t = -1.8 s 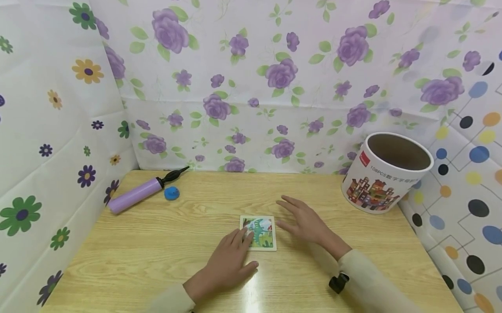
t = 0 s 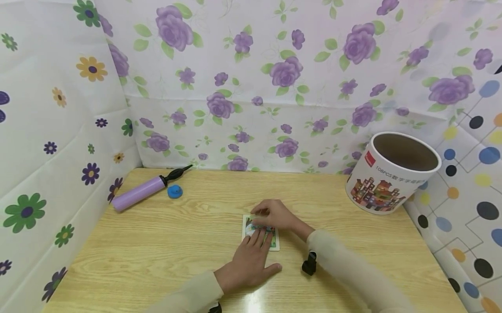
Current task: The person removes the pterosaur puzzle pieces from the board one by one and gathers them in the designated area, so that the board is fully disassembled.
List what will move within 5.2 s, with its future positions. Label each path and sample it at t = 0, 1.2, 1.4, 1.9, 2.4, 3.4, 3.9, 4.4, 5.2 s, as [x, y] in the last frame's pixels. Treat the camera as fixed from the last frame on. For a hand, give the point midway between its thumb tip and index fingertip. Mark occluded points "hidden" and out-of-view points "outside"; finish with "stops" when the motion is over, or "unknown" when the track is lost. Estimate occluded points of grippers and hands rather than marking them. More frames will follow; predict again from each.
puzzle corner piece with dark green leaf: [250, 222] [250, 222] [250, 222] [251, 223] [267, 213] [288, 215] [287, 215] [287, 216] hidden
right hand: [249, 215] [245, 220] [245, 220] [247, 215] [265, 206] [283, 208] [283, 208] [283, 207] [266, 212]

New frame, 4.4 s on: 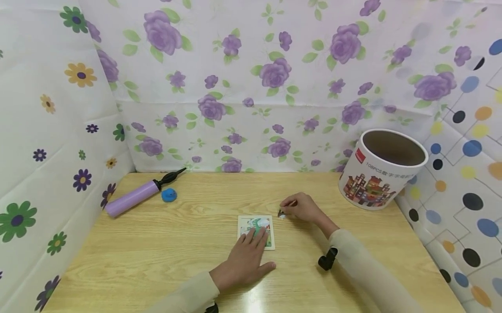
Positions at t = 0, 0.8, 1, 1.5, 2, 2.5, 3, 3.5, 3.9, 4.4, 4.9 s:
puzzle edge piece with teal pterosaur head: [256, 223] [256, 223] [256, 223] [256, 223] [255, 223] [255, 223] [256, 222] [260, 215] [276, 214] [291, 213] [295, 214]
right hand: [277, 206] [260, 212] [255, 213] [247, 218] [245, 220] [247, 218] [251, 216] [258, 208] [273, 207] [288, 206] [291, 208]

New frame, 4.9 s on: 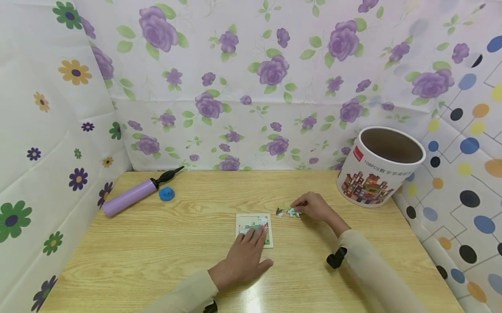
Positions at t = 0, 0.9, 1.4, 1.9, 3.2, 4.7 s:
pale sky puzzle corner piece: [264, 220] [264, 220] [264, 220] [264, 220] [265, 221] [308, 211]
right hand: [289, 206] [282, 204] [263, 211] [260, 215] [262, 216] [303, 205]

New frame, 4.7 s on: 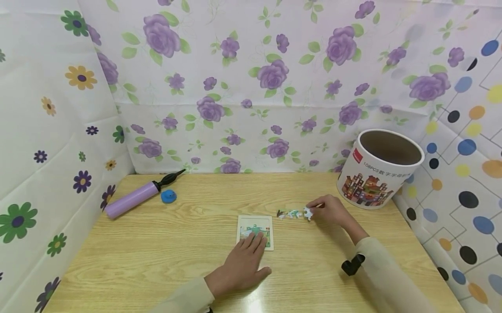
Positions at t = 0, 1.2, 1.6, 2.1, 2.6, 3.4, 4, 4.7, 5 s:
right hand: [304, 207] [302, 205] [289, 206] [271, 213] [251, 217] [239, 226] [239, 227] [239, 225] [240, 222]

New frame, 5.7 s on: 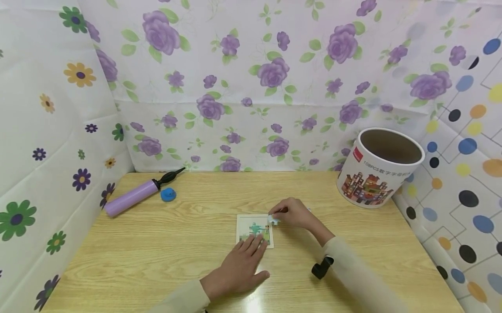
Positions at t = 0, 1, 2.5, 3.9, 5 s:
light blue and white puzzle edge piece: [274, 221] [283, 225] hidden hidden [283, 226]
puzzle piece with teal pterosaur body: [256, 230] [256, 230] [256, 230] [254, 230] [290, 222]
right hand: [268, 214] [277, 219] [260, 221] [250, 222] [287, 212]

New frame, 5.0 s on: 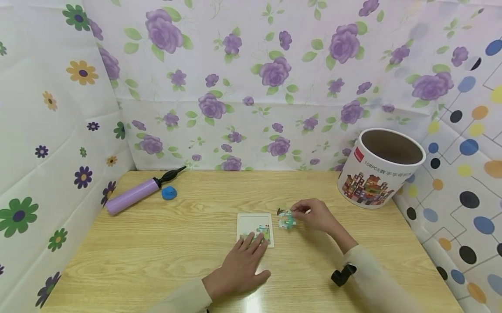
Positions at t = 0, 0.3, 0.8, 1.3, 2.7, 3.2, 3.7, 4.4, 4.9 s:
right hand: [288, 211] [295, 212] [293, 215] [291, 217] [263, 219] [259, 221] [258, 224] [258, 223] [266, 216]

